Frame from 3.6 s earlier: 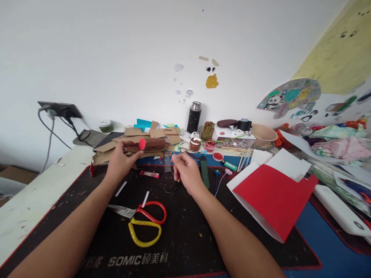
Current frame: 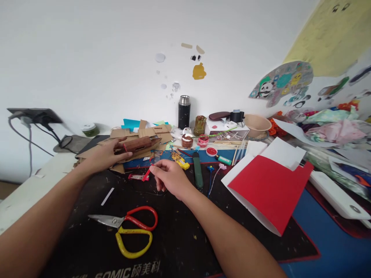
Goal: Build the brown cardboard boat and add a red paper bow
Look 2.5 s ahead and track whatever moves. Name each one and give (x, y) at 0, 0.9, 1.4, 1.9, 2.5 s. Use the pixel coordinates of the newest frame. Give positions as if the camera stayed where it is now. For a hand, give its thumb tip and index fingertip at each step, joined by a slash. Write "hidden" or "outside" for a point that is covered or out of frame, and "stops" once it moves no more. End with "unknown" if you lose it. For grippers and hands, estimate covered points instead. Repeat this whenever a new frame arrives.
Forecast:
brown cardboard boat: (137, 144) (148, 153) (150, 156) stops
red paper strip with white back: (147, 173) (150, 168) (153, 166) stops
left hand: (135, 151)/(128, 140) (148, 163)/(142, 159) (150, 170)/(143, 160) (150, 172)/(143, 160) (150, 173)/(143, 161)
right hand: (148, 168)/(152, 172) (152, 160)/(157, 166) (154, 157)/(161, 165) stops

